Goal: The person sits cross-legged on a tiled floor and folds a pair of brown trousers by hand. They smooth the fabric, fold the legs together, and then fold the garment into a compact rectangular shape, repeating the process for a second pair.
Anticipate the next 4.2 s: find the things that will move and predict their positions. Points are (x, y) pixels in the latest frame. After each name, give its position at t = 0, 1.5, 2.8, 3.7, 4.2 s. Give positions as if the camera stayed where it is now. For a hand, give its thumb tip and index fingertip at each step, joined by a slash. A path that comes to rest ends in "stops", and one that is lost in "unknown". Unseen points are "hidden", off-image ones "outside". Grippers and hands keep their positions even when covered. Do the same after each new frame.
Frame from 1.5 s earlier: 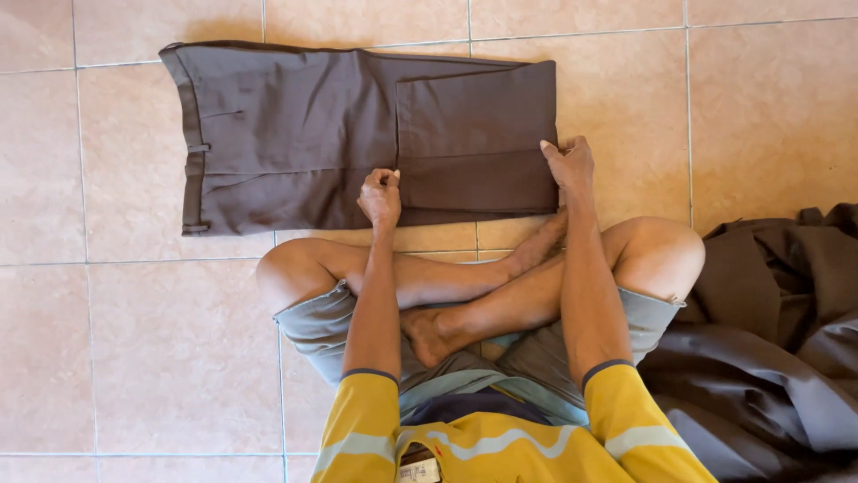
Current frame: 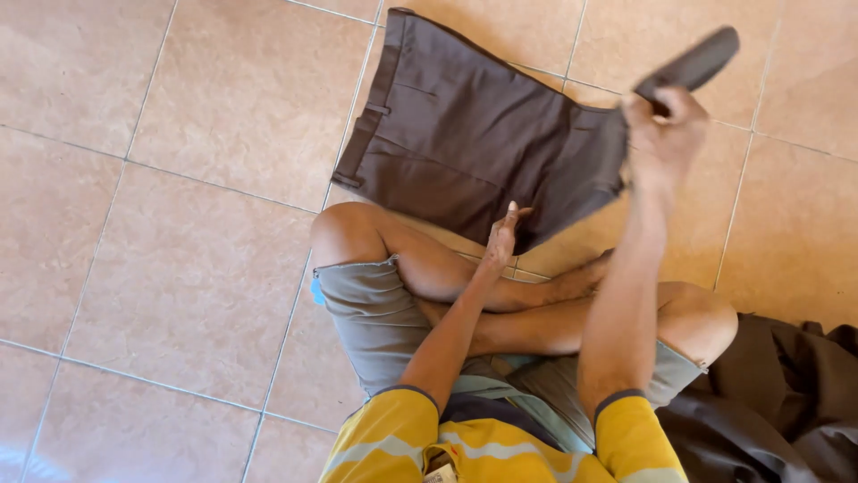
brown trousers: (509, 150) (484, 141) (502, 55) (496, 139) (495, 131)
left hand: (513, 203)/(533, 209) (391, 164)/(380, 165) (435, 21)/outside (430, 211)/(420, 192) (461, 222)/(461, 205)
right hand: (632, 96)/(638, 105) (542, 187)/(555, 201) (555, 182)/(562, 205) (474, 214)/(494, 226) (540, 207)/(544, 208)

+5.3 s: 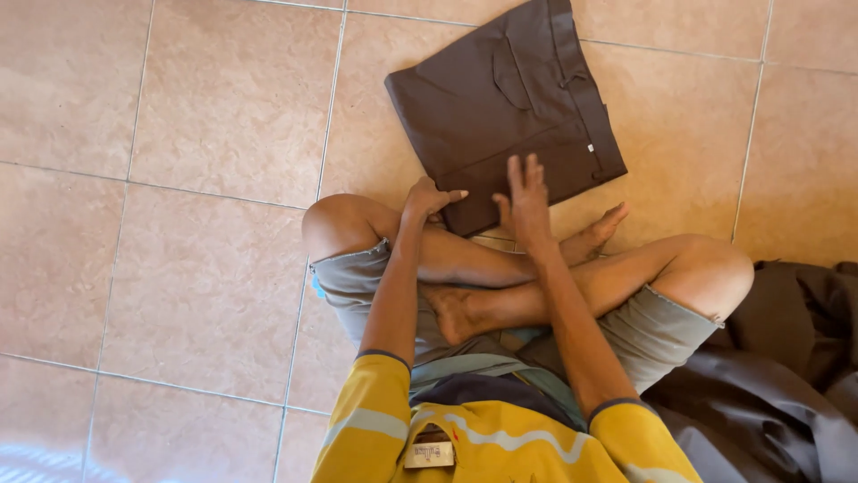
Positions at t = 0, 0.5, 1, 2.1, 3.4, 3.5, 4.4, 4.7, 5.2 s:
brown trousers: (507, 118) (488, 113) (488, 113) (488, 113) (486, 119) (487, 117) (483, 123) (470, 128) (318, 159)
left hand: (465, 196)/(435, 187) (416, 98)/(400, 79) (415, 112)/(398, 85) (467, 166)/(411, 136) (412, 138)/(383, 131) (411, 138)/(382, 131) (406, 139)/(389, 130) (395, 139)/(379, 129) (214, 204)/(207, 220)
right hand: (496, 196)/(514, 157) (491, 232)/(475, 197) (490, 236)/(477, 200) (549, 187)/(574, 178) (555, 160)/(577, 166) (555, 161)/(576, 166) (551, 157)/(570, 160) (553, 141)/(567, 143) (418, 101)/(426, 95)

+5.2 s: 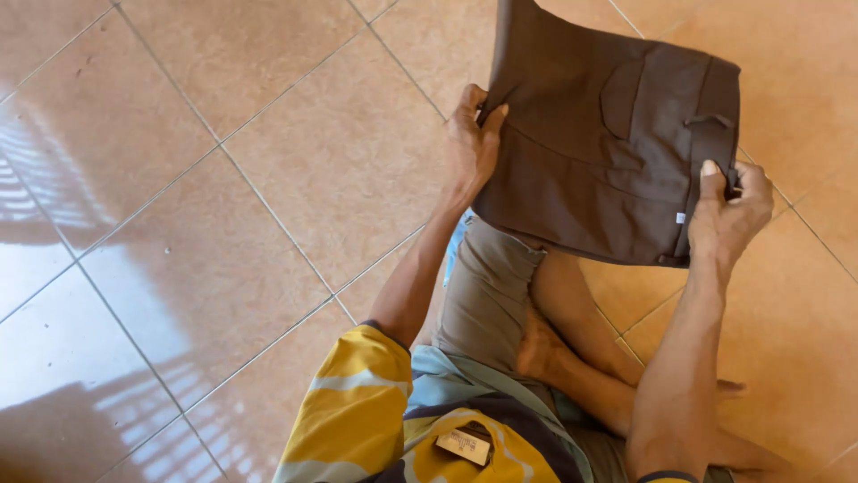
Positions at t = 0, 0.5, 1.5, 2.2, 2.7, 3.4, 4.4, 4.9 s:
brown trousers: (603, 145) (327, 112) (321, 146) (347, 165) stops
left hand: (502, 109)/(484, 116) (233, 171)/(232, 189) (346, 220)/(299, 217) (356, 221)/(307, 216) (533, 203)/(483, 154) outside outside outside
right hand: (714, 170)/(722, 171) (444, 75)/(447, 69) (411, 176)/(413, 137) (423, 160)/(435, 121) (623, 186)/(692, 160) outside outside outside

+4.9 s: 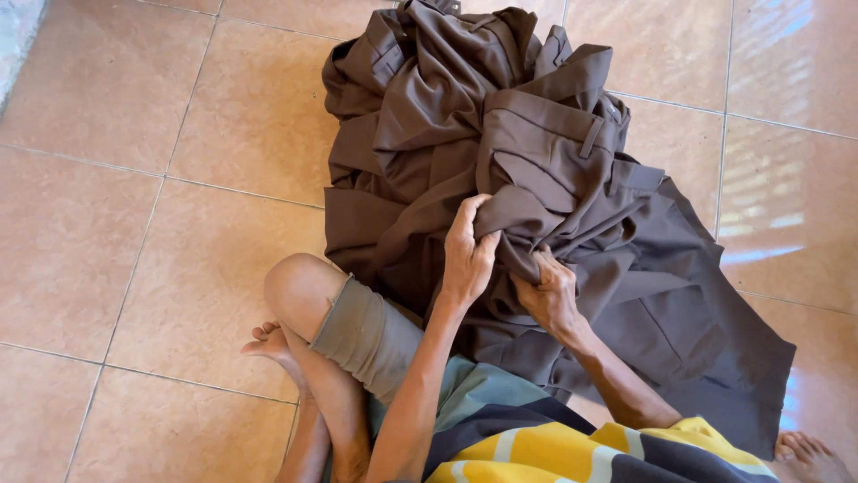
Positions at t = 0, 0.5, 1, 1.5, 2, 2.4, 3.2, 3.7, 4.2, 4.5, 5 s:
brown trousers: (550, 195) (509, 207) (329, 284) (175, 398) outside (215, 461) (193, 452) (186, 428) (168, 459) (179, 460) (177, 463)
left hand: (496, 226)/(492, 194) (430, 228)/(424, 208) (226, 331)/(218, 334) outside outside (255, 444)/(206, 482) (266, 411)/(250, 399) (317, 444)/(299, 418) outside (266, 438)/(223, 446) (256, 444)/(242, 454)
right hand: (513, 270)/(521, 274) (489, 295)/(531, 243) (412, 296)/(391, 243) (253, 343)/(234, 316) (275, 465)/(203, 470) (298, 373)/(297, 356) (228, 428)/(240, 414) (211, 377)/(201, 352) (260, 385)/(237, 382) (270, 373)/(240, 368) (242, 403)/(263, 379)

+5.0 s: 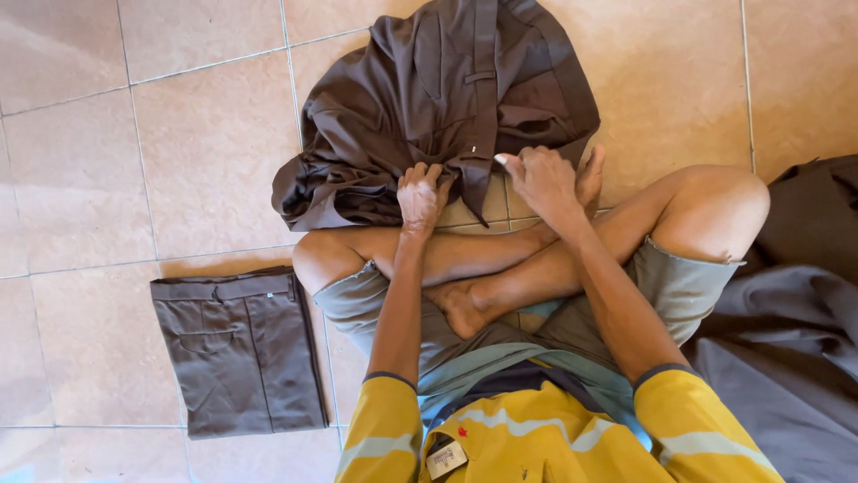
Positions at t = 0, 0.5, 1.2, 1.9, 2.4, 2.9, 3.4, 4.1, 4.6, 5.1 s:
brown trousers: (429, 121) (433, 115) (425, 119) (409, 124) (434, 129) (421, 120) (422, 123) (381, 132) (387, 128) (439, 98)
left hand: (451, 182)/(442, 174) (472, 179)/(438, 143) (407, 155)/(404, 146) (346, 164)/(349, 161) (407, 99)/(403, 77) (454, 119)/(450, 103) (487, 139)/(497, 120) (408, 125)/(396, 114) (441, 92)/(436, 88) (293, 163)/(292, 168)
right hand: (505, 160)/(524, 167) (496, 153)/(491, 134) (488, 158)/(473, 134) (549, 158)/(544, 154) (530, 124)/(556, 164) (505, 179)/(527, 178) (531, 176)/(516, 157) (487, 201)/(473, 199) (411, 200)/(407, 181) (523, 111)/(514, 100)

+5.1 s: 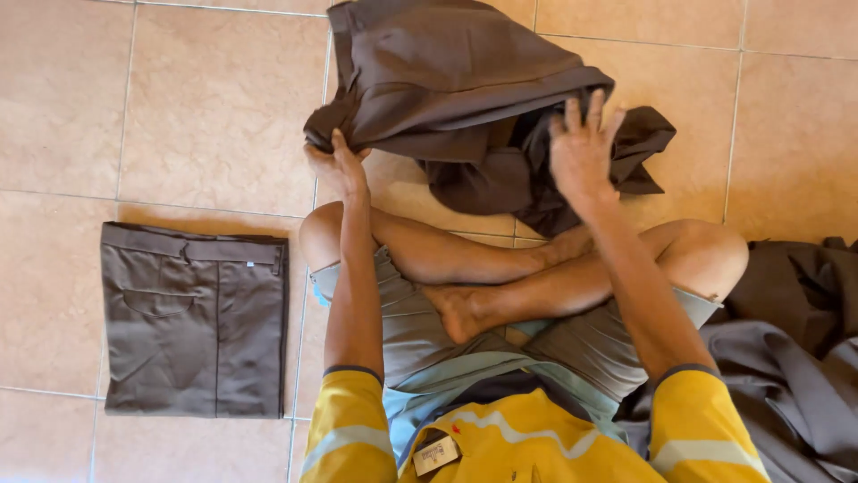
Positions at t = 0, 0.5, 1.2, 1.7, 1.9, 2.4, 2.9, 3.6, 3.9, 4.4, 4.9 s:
brown trousers: (496, 107) (473, 120) (487, 139) (490, 148) (490, 152) (489, 126) (500, 125) (403, 154) (403, 136) (448, 92) (426, 109)
left hand: (334, 131)/(327, 137) (271, 160)/(249, 173) (274, 165)/(263, 170) (269, 167)/(262, 173) (261, 168)/(235, 181) (288, 131)/(222, 134) (445, 100)/(468, 79) (272, 77)/(276, 49) (240, 84)/(246, 62) (265, 28)/(269, 15) (296, 188)/(302, 178)
right hand: (564, 140)/(557, 127) (626, 165)/(629, 160) (553, 145)/(584, 125) (555, 179)/(542, 172) (515, 229)/(510, 195) (571, 158)/(557, 143) (538, 158)/(535, 115) (522, 206)/(538, 204) (631, 154)/(622, 159) (762, 73)/(754, 40) (613, 187)/(608, 168)

